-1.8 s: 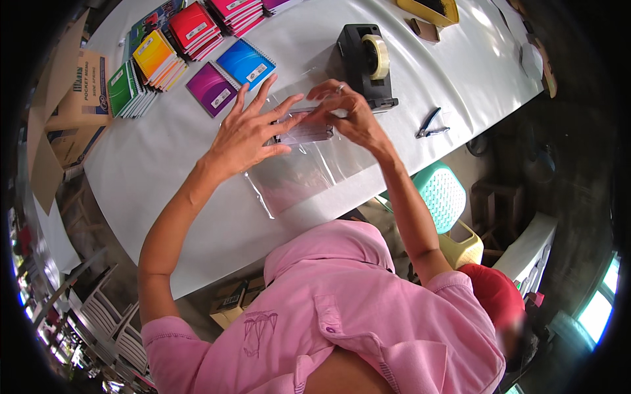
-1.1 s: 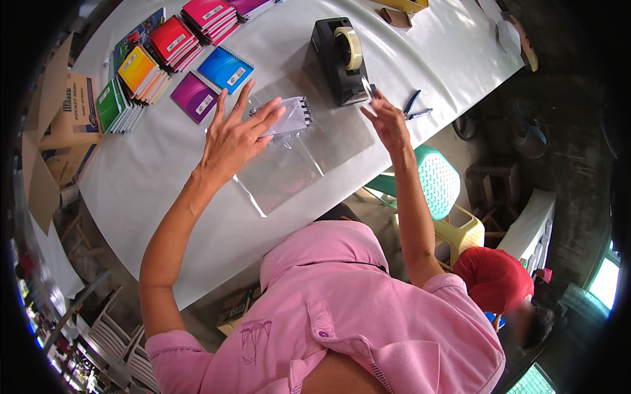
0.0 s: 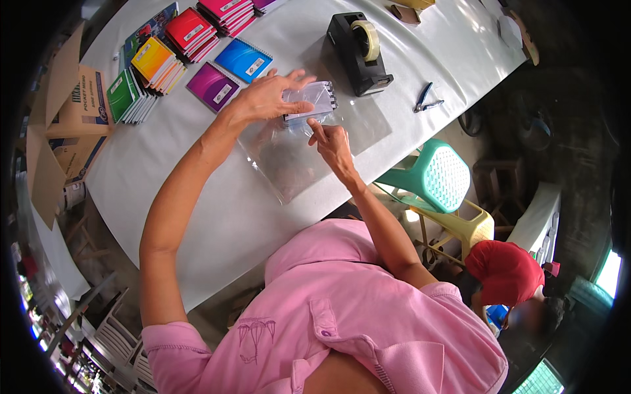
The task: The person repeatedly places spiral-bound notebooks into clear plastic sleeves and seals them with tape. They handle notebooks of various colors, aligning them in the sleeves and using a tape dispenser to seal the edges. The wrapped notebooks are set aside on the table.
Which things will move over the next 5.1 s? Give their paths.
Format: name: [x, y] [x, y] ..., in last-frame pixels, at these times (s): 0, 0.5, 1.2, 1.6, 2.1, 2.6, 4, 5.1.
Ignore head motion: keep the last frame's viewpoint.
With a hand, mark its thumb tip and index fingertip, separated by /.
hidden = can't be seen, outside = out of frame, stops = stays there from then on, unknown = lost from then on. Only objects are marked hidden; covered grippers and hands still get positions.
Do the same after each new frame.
plastic-wrapped notebook bundle with purple cover: [309, 101] [321, 91] [308, 99] [307, 95] [308, 99] [307, 98] [306, 96] [309, 100]
left hand: [310, 113]/[315, 75] [293, 133]/[260, 83] [277, 81]/[269, 65] [271, 122]/[262, 97] [295, 127]/[296, 99] [294, 129]/[294, 99] [296, 105]/[299, 83] [297, 105]/[307, 86]
right hand: [307, 124]/[313, 147] [323, 116]/[330, 83] [350, 101]/[345, 88] [347, 109]/[348, 77] [322, 128]/[316, 96] [337, 133]/[323, 102] [312, 101]/[325, 77] [315, 96]/[310, 90]

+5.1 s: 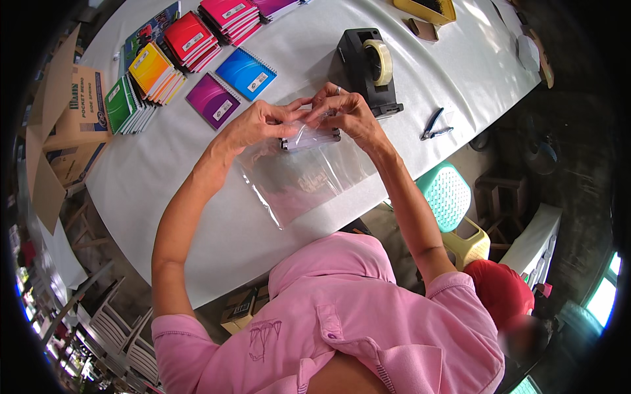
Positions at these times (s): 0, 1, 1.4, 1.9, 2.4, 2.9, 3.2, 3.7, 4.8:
plastic-wrapped notebook bundle with purple cover: [310, 133] [315, 131] [309, 131] [316, 131] [312, 158] [137, 236] stops
left hand: [297, 138]/[309, 114] [291, 149]/[317, 122] [291, 149]/[311, 122] [312, 142]/[315, 103] [280, 173]/[271, 142] [128, 242]/[127, 231] [128, 245]/[113, 249] [250, 40]/[261, 46] [182, 94]/[195, 83]
right hand: [316, 128]/[312, 122] [402, 121]/[393, 119] [327, 138]/[329, 148] [315, 151]/[317, 164] [328, 145]/[318, 148] [140, 237]/[145, 219] [226, 88]/[222, 84] [297, 4]/outside [207, 33]/[216, 19]

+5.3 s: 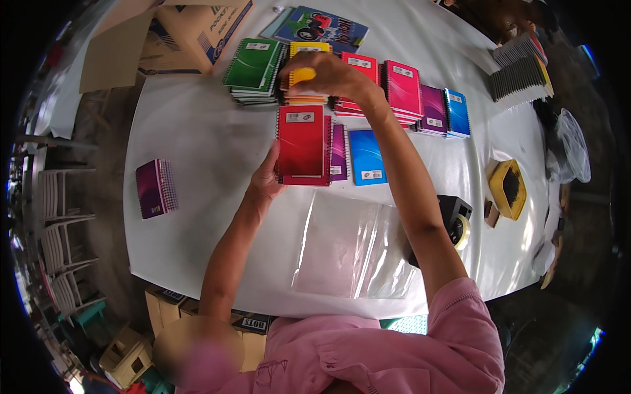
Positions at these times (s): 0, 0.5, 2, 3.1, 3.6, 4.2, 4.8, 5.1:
stack of assorted spiral notebooks: [303, 146] [276, 167] [269, 149] [330, 196] [348, 184] [356, 186] [352, 206] [358, 253]
yellow spiral notebook: [308, 65] [264, 129] hidden hidden hidden hidden hidden hidden
green spiral notebook: [252, 64] [252, 64] [270, 152] [326, 154] [344, 145] hidden hidden hidden
red spiral notebook: [359, 71] [359, 71] [354, 78] [371, 82] [357, 183] [346, 204] [345, 230] [336, 271]
pink spiral notebook: [403, 88] [403, 88] [403, 88] [403, 88] [412, 85] [361, 185] [359, 205] [354, 233]
blue spiral notebook: [457, 111] [457, 111] [457, 111] [457, 111] [457, 111] [455, 110] [415, 222] [359, 258]
left hand: [272, 142]/[298, 136] [227, 145]/[265, 137] [255, 150]/[266, 136] [302, 175]/[325, 172] [327, 167]/[344, 163] [324, 173]/[346, 166] [324, 189]/[350, 182] [328, 236]/[354, 210]
right hand: [295, 88]/[283, 76] [303, 96]/[273, 109] [313, 84]/[338, 82] [386, 74]/[382, 65] [413, 88]/[428, 94] [452, 116]/[470, 120] [416, 194]/[398, 181] [378, 270]/[388, 223]

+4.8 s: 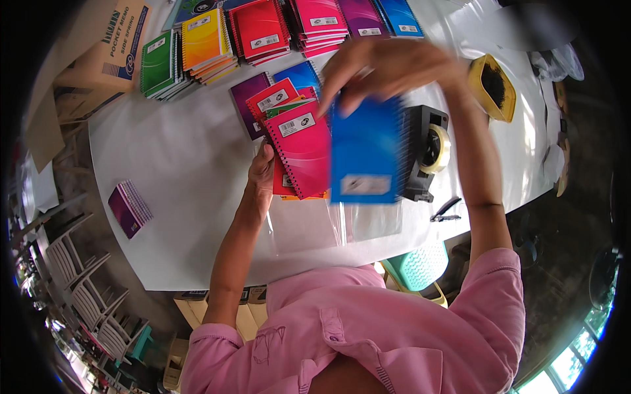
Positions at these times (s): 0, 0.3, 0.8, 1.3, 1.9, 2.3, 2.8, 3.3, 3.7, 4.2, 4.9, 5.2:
stack of assorted spiral notebooks: [300, 150] [313, 201] [305, 210] [318, 199] [329, 194] [336, 184] [334, 182] [335, 186] stops
clear plastic wrapping sheet: [335, 217] [335, 217] [335, 217] [335, 217] [335, 217] [335, 217] [335, 217] [335, 217] [335, 217] [364, 199] [365, 193] [368, 199]
red spiral notebook: [282, 181] [272, 218] hidden hidden hidden hidden hidden hidden hidden hidden hidden hidden
pink spiral notebook: [302, 148] [294, 176] hidden hidden hidden hidden hidden hidden hidden hidden hidden hidden
blue spiral notebook: [367, 148] [321, 206] hidden hidden [327, 206] [336, 180] [333, 179] [334, 183] stops
left hand: [259, 145]/[293, 125] [265, 194]/[298, 154] [302, 231]/[276, 162] [304, 222]/[290, 175] [312, 211]/[299, 178] [327, 189]/[318, 184] [322, 186]/[312, 174] [324, 190]/[316, 183] [325, 191]/[316, 181] [328, 194]/[315, 173] [328, 194]/[312, 172] [326, 192]/[307, 167]
right hand: [347, 115]/[323, 107] [336, 216]/[344, 157] [306, 241]/[319, 189] [318, 219]/[335, 177] [326, 220]/[349, 172] [342, 196]/[346, 175] [389, 179]/[392, 167] [374, 202]/[384, 191] [394, 203]/[406, 206] [400, 211]/[404, 215] [404, 210]/[411, 202] [408, 217]/[409, 215]

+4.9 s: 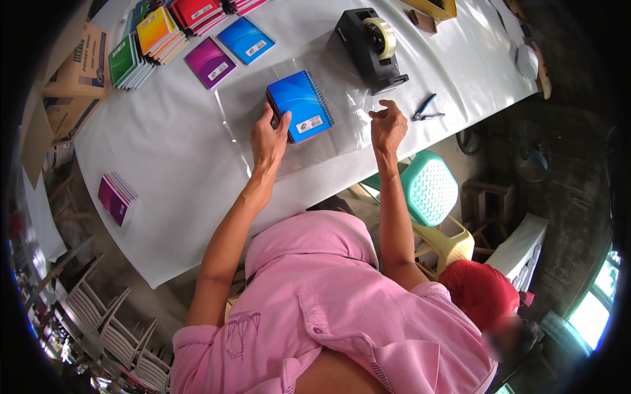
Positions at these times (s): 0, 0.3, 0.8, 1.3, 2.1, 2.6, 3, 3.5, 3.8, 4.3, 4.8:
clear plastic wrapping sheet: [333, 113] [334, 111] [325, 106] [295, 121] [277, 124] [274, 125] [284, 116] [292, 109] [295, 109] stops
blue spiral notebook: [299, 106] [298, 106] [297, 104] [295, 107] [294, 104] [290, 102] [294, 94] [297, 107] stops
left hand: [289, 113]/[271, 102] [288, 113]/[265, 100] [287, 110]/[269, 92] [293, 109]/[262, 100] [249, 143]/[238, 129] [263, 166]/[242, 146] [280, 131]/[276, 100] [278, 103]/[296, 96] [287, 103]/[304, 97] [286, 97]/[315, 50] [280, 98]/[309, 46]
right hand: [377, 114]/[380, 105] [379, 113]/[377, 108] [319, 133]/[311, 126] [336, 125]/[324, 116] [313, 119]/[301, 118] [300, 124]/[298, 120] [294, 132]/[297, 129] [316, 123]/[305, 116] [324, 122]/[303, 120] [336, 122]/[318, 120] [405, 71]/[394, 72]

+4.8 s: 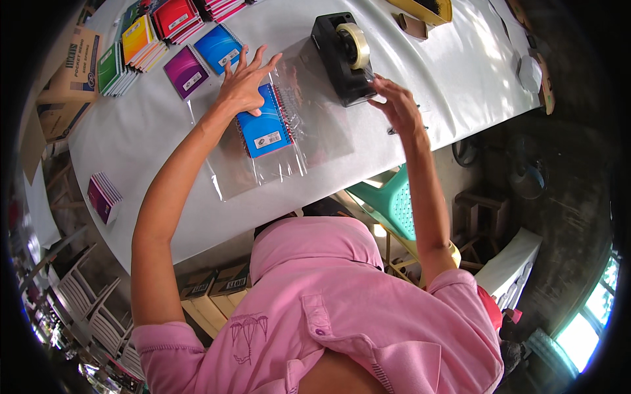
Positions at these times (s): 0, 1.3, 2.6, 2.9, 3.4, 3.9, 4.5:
left hand: [250, 109]/[280, 55] [250, 118]/[218, 95] [265, 156]/[214, 106] [260, 150]/[220, 111] [251, 138]/[252, 118] [246, 121]/[244, 99] [242, 134]/[251, 108]
right hand: [379, 80]/[369, 82] [269, 123]/[284, 103] [270, 162]/[280, 83] [280, 150]/[289, 82] [272, 140]/[266, 114] [268, 116]/[267, 101] [268, 113]/[259, 108]

